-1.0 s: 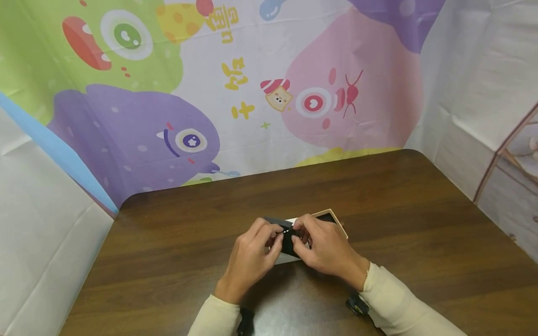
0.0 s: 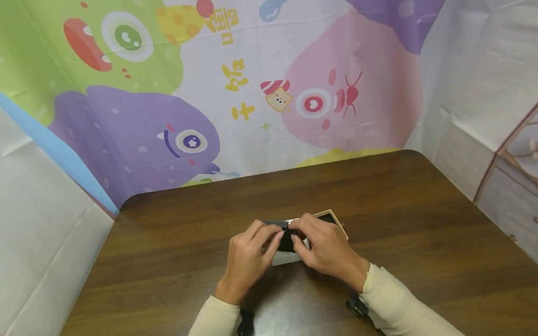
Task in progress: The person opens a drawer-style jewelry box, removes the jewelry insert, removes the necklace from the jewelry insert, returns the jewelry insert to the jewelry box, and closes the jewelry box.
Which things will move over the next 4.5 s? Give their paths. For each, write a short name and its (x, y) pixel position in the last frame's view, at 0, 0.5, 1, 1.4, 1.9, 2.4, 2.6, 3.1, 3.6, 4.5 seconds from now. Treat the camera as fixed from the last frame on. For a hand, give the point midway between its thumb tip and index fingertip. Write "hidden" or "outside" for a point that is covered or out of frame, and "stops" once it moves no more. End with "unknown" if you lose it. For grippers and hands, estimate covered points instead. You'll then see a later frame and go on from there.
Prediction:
thin silver necklace: hidden hidden hidden (285, 238) (284, 238) (279, 229) (277, 228) (261, 235) (259, 238) (255, 234)
left hand: (278, 228) (276, 227) (272, 225) (271, 224) (269, 223) (266, 221) (264, 220) (256, 220) (251, 218) (244, 217)

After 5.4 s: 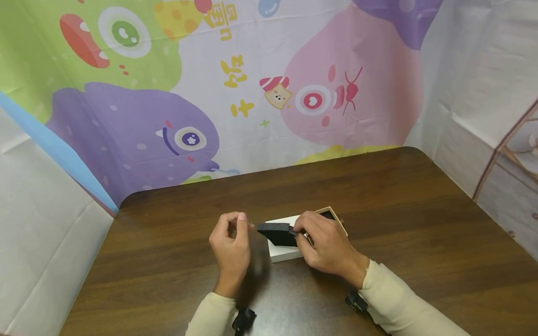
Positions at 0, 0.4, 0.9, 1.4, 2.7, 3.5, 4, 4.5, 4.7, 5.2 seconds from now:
black foam jewelry insert: (281, 234) (282, 234) (283, 232) (287, 225) (296, 214) (298, 215) stops
thin silver necklace: (256, 230) (258, 234) (261, 235) (267, 237) (271, 231) (279, 231) (277, 227) (268, 230) (262, 228) (241, 221)
left hand: (243, 213) (243, 214) (249, 216) (251, 215) (260, 204) (273, 192) (269, 189) (256, 186) (248, 186) (231, 186)
right hand: (295, 228) (294, 228) (295, 227) (298, 221) (308, 210) stops

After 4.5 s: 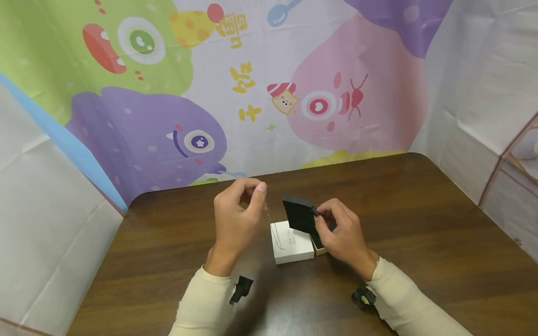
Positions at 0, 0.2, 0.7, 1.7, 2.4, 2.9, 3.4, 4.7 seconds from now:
thin silver necklace: (274, 230) (268, 228) (248, 221) (241, 235) (242, 248) stops
left hand: (262, 187) (255, 187) (238, 187) (227, 197) (223, 206) (225, 212) (228, 216) (231, 223)

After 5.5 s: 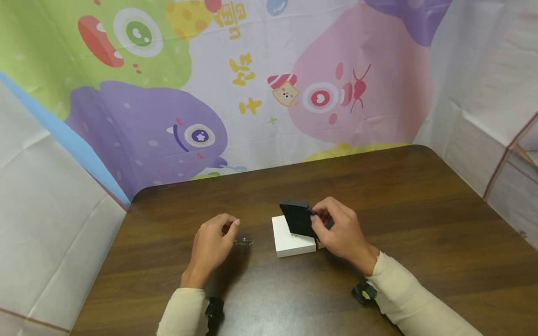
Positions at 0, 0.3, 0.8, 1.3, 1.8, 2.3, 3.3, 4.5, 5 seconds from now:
left hand: (238, 221) (239, 221) (239, 221) (237, 223) (237, 223) (237, 222) (248, 224) (266, 227) (274, 225)

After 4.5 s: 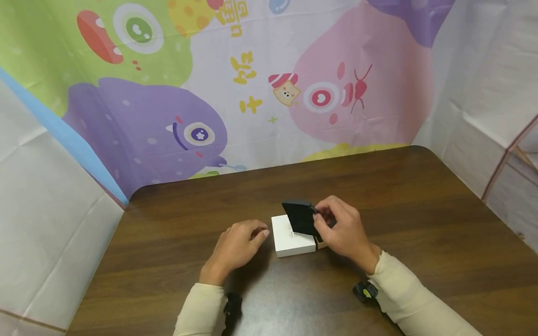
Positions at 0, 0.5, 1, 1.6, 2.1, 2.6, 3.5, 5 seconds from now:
black foam jewelry insert: (303, 218) (304, 217) (304, 216) (305, 217) (308, 215) (311, 215) (323, 217) (328, 220)
left hand: (266, 227) (274, 225) (277, 227) stops
right hand: (312, 211) (313, 211) (313, 210) (314, 208) (316, 206) (319, 204) (330, 200) (331, 201)

